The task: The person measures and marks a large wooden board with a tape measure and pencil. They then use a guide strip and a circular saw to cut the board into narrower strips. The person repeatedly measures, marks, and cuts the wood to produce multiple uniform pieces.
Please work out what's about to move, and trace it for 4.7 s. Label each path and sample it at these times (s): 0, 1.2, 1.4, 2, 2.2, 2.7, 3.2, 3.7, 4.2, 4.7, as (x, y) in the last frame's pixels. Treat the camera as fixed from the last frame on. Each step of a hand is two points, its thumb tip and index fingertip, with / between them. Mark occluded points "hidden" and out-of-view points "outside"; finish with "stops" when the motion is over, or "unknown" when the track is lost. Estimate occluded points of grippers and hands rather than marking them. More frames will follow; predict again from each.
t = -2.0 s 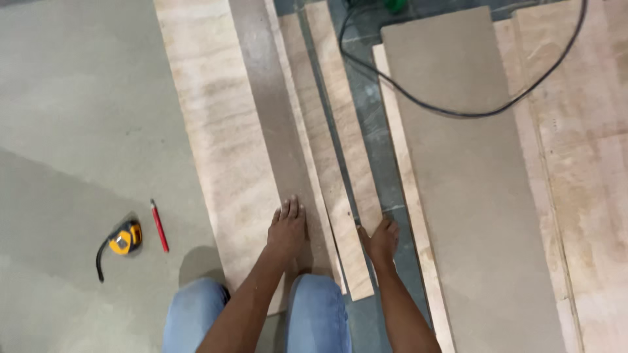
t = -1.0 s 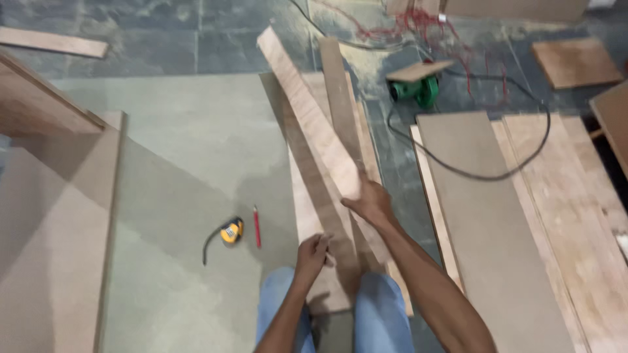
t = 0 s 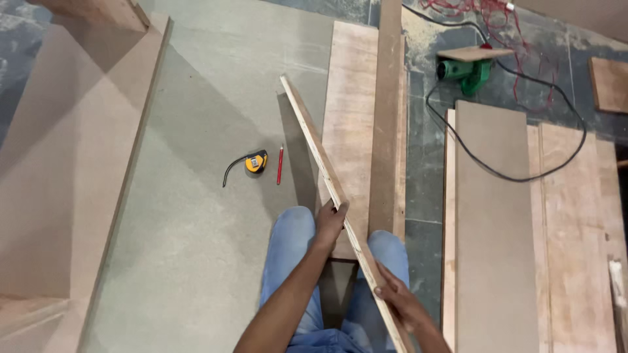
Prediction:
yellow and black tape measure: (256, 163) (256, 163) (256, 163) (256, 163) (256, 163) (256, 163) (256, 163) (256, 163) (256, 163) (234, 121)
red pencil: (280, 165) (280, 165) (280, 165) (280, 165) (280, 165) (280, 165) (280, 165) (280, 165) (266, 102) (316, 149)
brown guide strip: (386, 123) (386, 123) (386, 123) (386, 123) (386, 123) (386, 123) (402, 114) (405, 102) (403, 163) (403, 163)
narrow plywood strip: (343, 216) (346, 191) (354, 218) (426, 171) (433, 163) (418, 174) stops
left hand: (348, 205)/(348, 205) (282, 122)/(282, 122) (276, 126)/(277, 128) (312, 173)/(305, 160) (351, 197)/(347, 179) (361, 170)/(359, 152) (362, 162)/(360, 146) (354, 151)/(351, 135) (327, 154)/(317, 143) (236, 141)/(227, 128)
right hand: (373, 290)/(376, 263) (394, 271)/(403, 272) (397, 276)/(408, 274) (417, 262)/(441, 255) (417, 234)/(438, 232) (391, 168)/(411, 160) (387, 146)/(409, 144) (408, 156)/(427, 144) (271, 119)/(268, 107) (318, 147)/(314, 141)

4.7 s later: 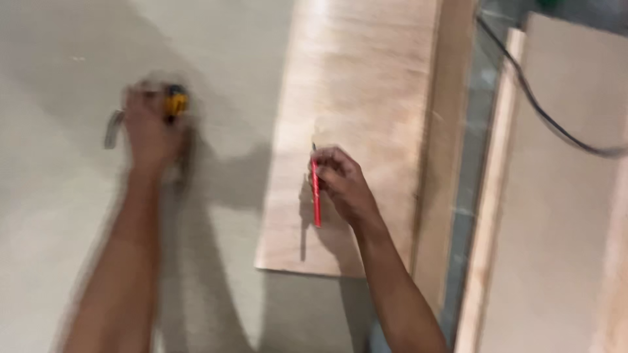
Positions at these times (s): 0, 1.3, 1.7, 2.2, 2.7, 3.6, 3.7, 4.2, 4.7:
yellow and black tape measure: (171, 102) (257, 250) (273, 249) (269, 251) (274, 248) (270, 251) stops
red pencil: (316, 186) (418, 258) (422, 261) (422, 266) (417, 266) (368, 262) (370, 258) (374, 256) (378, 260)
left hand: (188, 120)/(169, 95) (270, 263)/(267, 242) (281, 266)/(280, 246) (275, 266)/(279, 247) (281, 265)/(280, 243) (276, 267)/(283, 249) (275, 267)/(282, 249) (274, 267)/(280, 249) (275, 270)/(278, 254)
right hand: (322, 167)/(316, 151) (421, 271)/(421, 264) (419, 274)/(420, 267) (420, 275)/(421, 269) (422, 277)/(424, 270) (361, 282)/(361, 275) (362, 280)/(361, 274) (363, 279)/(361, 275) (371, 284)/(369, 279)

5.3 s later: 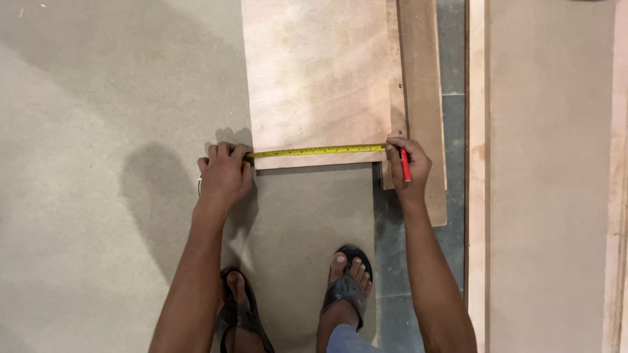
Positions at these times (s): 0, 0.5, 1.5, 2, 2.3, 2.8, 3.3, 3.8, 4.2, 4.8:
red pencil: (404, 162) (384, 177) (381, 163) (383, 165) stops
right hand: (390, 146)/(390, 141) (373, 158)/(367, 146) (361, 159)/(359, 155) (363, 160)/(361, 154) (363, 161)/(361, 154) (364, 165)/(362, 158) (363, 164)/(361, 158) (364, 166)/(361, 161) stops

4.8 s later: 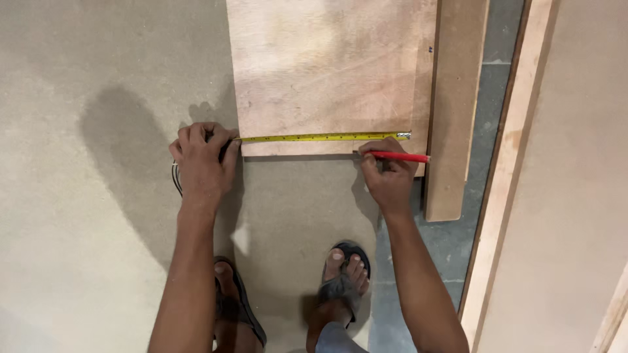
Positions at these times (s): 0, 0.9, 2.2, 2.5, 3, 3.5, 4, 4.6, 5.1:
yellow and black tape measure: (228, 145) (133, 99) hidden hidden hidden hidden hidden hidden hidden
red pencil: (394, 156) (393, 136) hidden hidden hidden hidden hidden hidden hidden
wide plywood board: (325, 59) outside outside stops
left hand: (236, 145)/(231, 138) (247, 106)/(249, 115) outside outside outside outside outside outside outside
right hand: (368, 151)/(364, 151) (396, 117)/(399, 121) outside outside outside outside outside outside outside

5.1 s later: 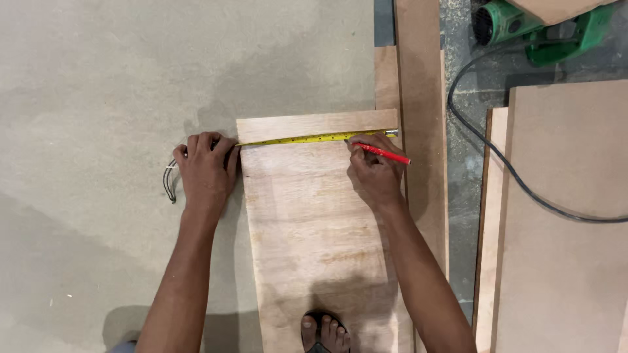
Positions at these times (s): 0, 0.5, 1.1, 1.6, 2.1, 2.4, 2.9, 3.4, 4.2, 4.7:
yellow and black tape measure: (231, 151) (231, 155) (206, 196) outside (136, 342) stops
red pencil: (380, 152) (379, 155) (375, 199) (214, 293) (180, 255) stops
wide plywood board: (322, 275) (322, 275) (322, 275) (322, 275) (322, 275) (348, 307) (362, 211) (362, 226) (364, 212) (308, 268)
brown guide strip: (427, 211) (427, 211) (427, 211) (427, 211) (427, 211) (427, 211) (427, 211) (452, 254) (484, 334) (385, 331)
left hand: (236, 150)/(233, 146) (236, 153)/(233, 149) (224, 201)/(186, 162) outside/(160, 342) outside outside outside/(299, 347) outside/(293, 340) outside/(296, 351) outside
right hand: (357, 148)/(354, 144) (355, 152)/(353, 147) (347, 213)/(341, 207) (236, 331)/(244, 322) outside outside (420, 304)/(413, 300) (418, 329)/(464, 319) outside outside

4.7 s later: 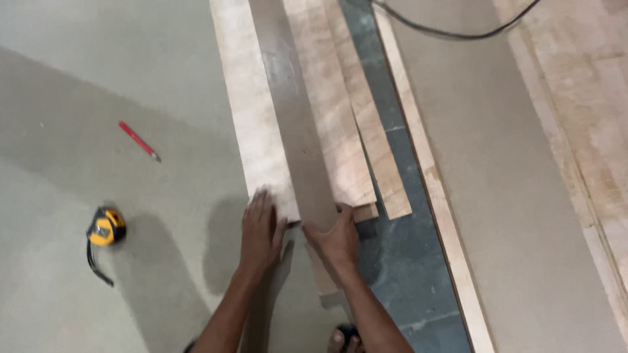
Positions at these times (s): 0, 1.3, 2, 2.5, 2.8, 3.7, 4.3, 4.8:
brown guide strip: (292, 103) (304, 147) (308, 163) (308, 162) (311, 123) outside (271, 13) outside
left hand: (283, 215)/(266, 190) (292, 197)/(287, 179) (299, 200)/(292, 187) (297, 190)/(291, 178) (312, 120)/(305, 102) (265, 31)/(257, 13) (266, 57)/(261, 51) (265, 46)/(259, 36)
right hand: (305, 224)/(338, 204) (334, 233)/(339, 224) (338, 233)/(341, 225) (338, 233)/(343, 227) (343, 250)/(350, 250) (292, 31)/(296, 13) (287, 46)/(292, 41) (288, 39)/(289, 30)

